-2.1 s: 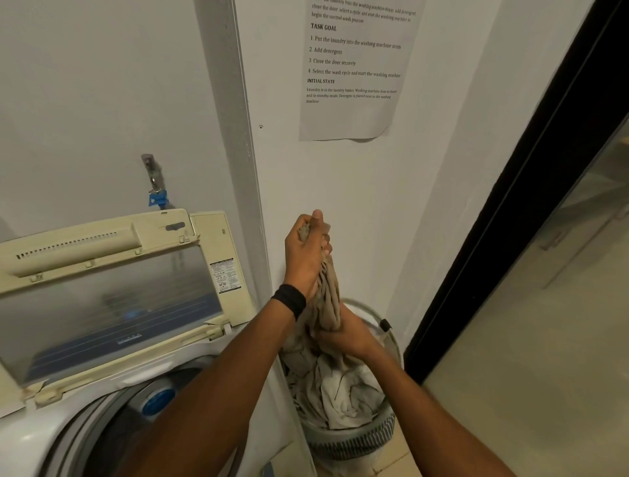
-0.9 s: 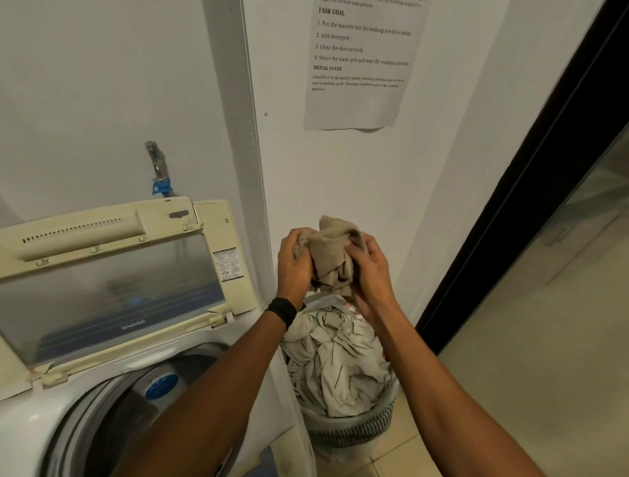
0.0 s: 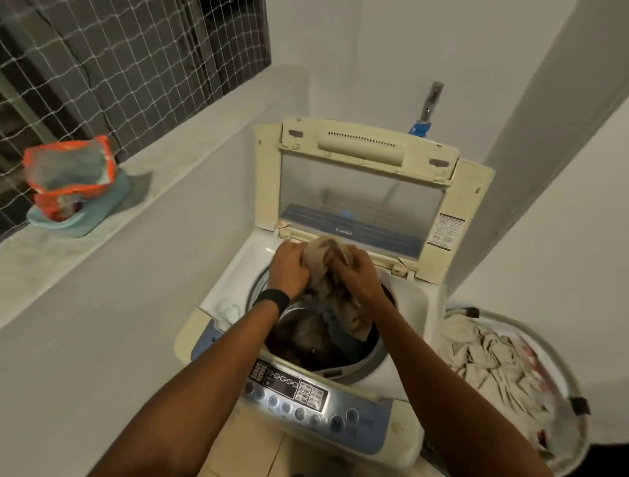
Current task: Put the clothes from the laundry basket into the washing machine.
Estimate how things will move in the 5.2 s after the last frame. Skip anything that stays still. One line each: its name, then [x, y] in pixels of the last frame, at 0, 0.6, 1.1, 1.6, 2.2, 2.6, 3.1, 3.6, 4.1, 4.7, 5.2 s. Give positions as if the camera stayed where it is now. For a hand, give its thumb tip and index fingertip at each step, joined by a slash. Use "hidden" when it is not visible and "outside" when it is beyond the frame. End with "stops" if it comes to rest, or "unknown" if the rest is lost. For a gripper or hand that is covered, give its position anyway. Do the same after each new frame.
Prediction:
tan cloth: [331, 275] [350, 323] stops
large light beige sheet: [491, 372] [491, 372] [491, 372] [517, 376] [578, 399] [567, 405] [576, 403] [565, 406] [571, 406] [588, 405] [587, 401]
left hand: [311, 257]/[314, 252] [386, 280]/[392, 267] [495, 369]/[499, 368] [478, 409]/[483, 412] [557, 344]/[553, 341] [563, 360]/[560, 342] [535, 319]/[540, 333] [543, 350]/[567, 328] [569, 343]/[569, 335] [560, 296]/[559, 305] [550, 314]/[549, 316]
right hand: [330, 256]/[332, 255] [392, 292]/[392, 281] [533, 373]/[530, 365] [542, 437]/[537, 421] [572, 357]/[583, 377] [553, 328]/[558, 333] [581, 348]/[566, 351] [561, 375]/[578, 348] [565, 352]/[574, 344] [607, 333]/[604, 334] [607, 337]/[606, 331]

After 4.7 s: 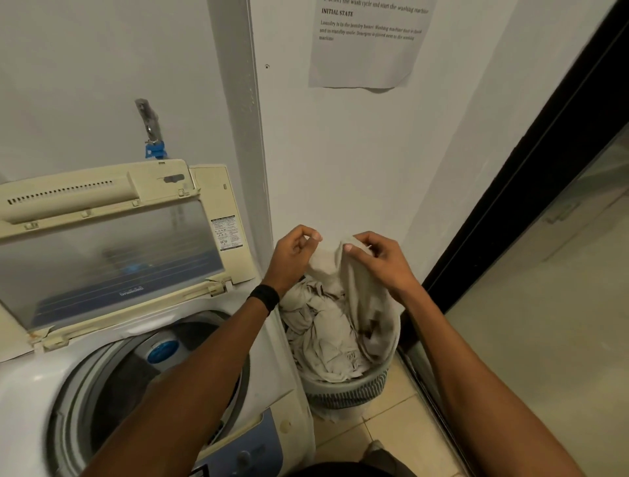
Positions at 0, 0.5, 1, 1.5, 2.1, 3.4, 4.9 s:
large light beige sheet: [339, 315] [340, 312] [338, 315] [339, 314] [340, 312] [338, 333] [346, 311]
left hand: [316, 237]/[320, 242] [321, 251]/[320, 254] [333, 236]/[329, 250] [306, 225]/[306, 223] [308, 204]/[307, 228] [329, 218]/[330, 243] [346, 209]/[346, 232]
right hand: [347, 245]/[348, 246] [350, 247]/[348, 243] [334, 243]/[332, 244] [359, 256]/[363, 264] [366, 267]/[378, 290] [334, 261]/[335, 241] [361, 211]/[362, 232]

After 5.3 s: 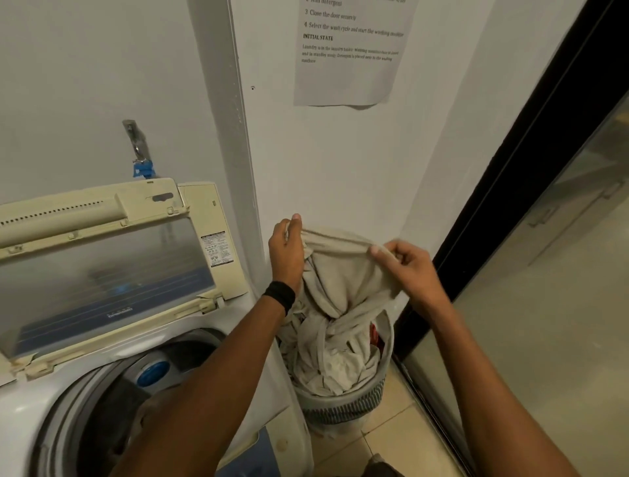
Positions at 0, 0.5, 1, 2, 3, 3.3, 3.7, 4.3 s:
large light beige sheet: [337, 310] [332, 319] [348, 293] [343, 308] [343, 319] [350, 301] [347, 307] [343, 315]
left hand: [297, 218]/[297, 238] [319, 208]/[319, 233] [296, 196]/[288, 225] [314, 214]/[304, 235] [313, 204]/[313, 203] [297, 205]/[298, 208] [354, 217]/[350, 203] [333, 219]/[335, 220]
right hand: [370, 249]/[378, 265] [340, 256]/[348, 269] [403, 231]/[409, 230] [411, 245]/[406, 253] [400, 284]/[392, 265] [416, 228]/[406, 223] [349, 220]/[349, 229] [357, 265]/[347, 267]

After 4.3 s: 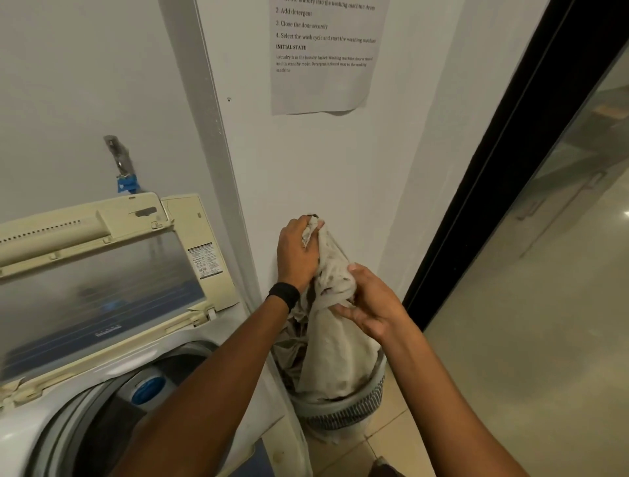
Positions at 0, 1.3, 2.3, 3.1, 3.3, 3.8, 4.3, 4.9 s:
large light beige sheet: [332, 320] [327, 320] [337, 314] [319, 300] [331, 300] [335, 294] [332, 302] [332, 301]
left hand: [318, 225]/[321, 226] [306, 218]/[301, 227] [346, 245]/[338, 242] [287, 203]/[284, 204] [273, 204]/[269, 208] [334, 226]/[328, 188] [312, 212]/[303, 215] [339, 245]/[326, 220]
right hand: [344, 269]/[335, 272] [345, 289]/[345, 271] [333, 253]/[341, 230] [346, 302]/[334, 296] [377, 282]/[389, 297] [334, 204]/[319, 209] [367, 309]/[366, 270] [335, 223]/[333, 239]

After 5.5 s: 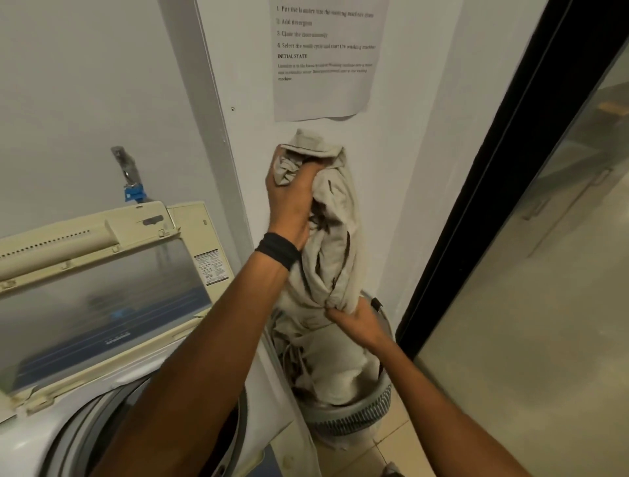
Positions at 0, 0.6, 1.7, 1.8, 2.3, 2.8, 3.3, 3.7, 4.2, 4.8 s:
large light beige sheet: [324, 270] [342, 292] [332, 279] [329, 274] [335, 259] [338, 269] [335, 258] stops
left hand: [324, 165]/[314, 155] [343, 240]/[326, 215] [333, 241]/[300, 209] [324, 233]/[299, 207] [297, 234]/[291, 202] [331, 253]/[319, 191] [307, 209]/[290, 189] unknown
right hand: [328, 312]/[330, 293] [339, 236]/[333, 211] [327, 222]/[339, 201] [319, 240]/[347, 205] [367, 249]/[359, 240] [337, 224]/[346, 214] [345, 265]/[378, 221] unknown

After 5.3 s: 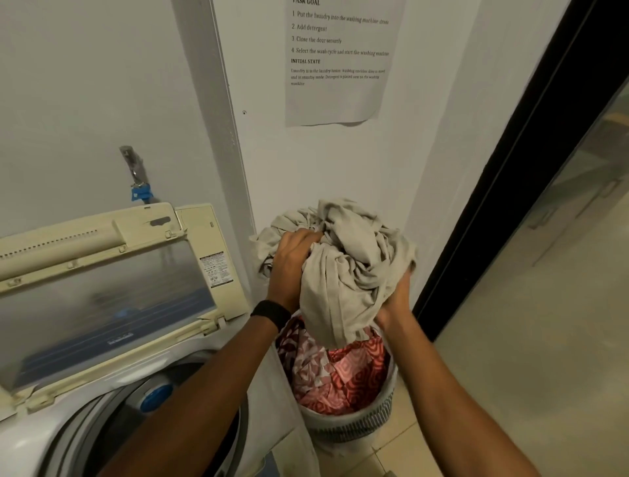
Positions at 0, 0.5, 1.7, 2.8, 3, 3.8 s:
large light beige sheet: [344, 264] [256, 277] [168, 430] [184, 421] stops
red and pink patterned cloth: [334, 372] [334, 372] [334, 372] [334, 351] stops
left hand: [320, 250]/[318, 239] [239, 273]/[228, 260] [133, 426]/[145, 404] [321, 334]/[323, 327] [318, 352]/[320, 341] [354, 347]/[359, 348]
right hand: [398, 243]/[366, 246] [284, 248]/[275, 239] [178, 429]/[179, 406] [343, 338]/[338, 330] [334, 364]/[333, 346] [351, 366]/[337, 324]

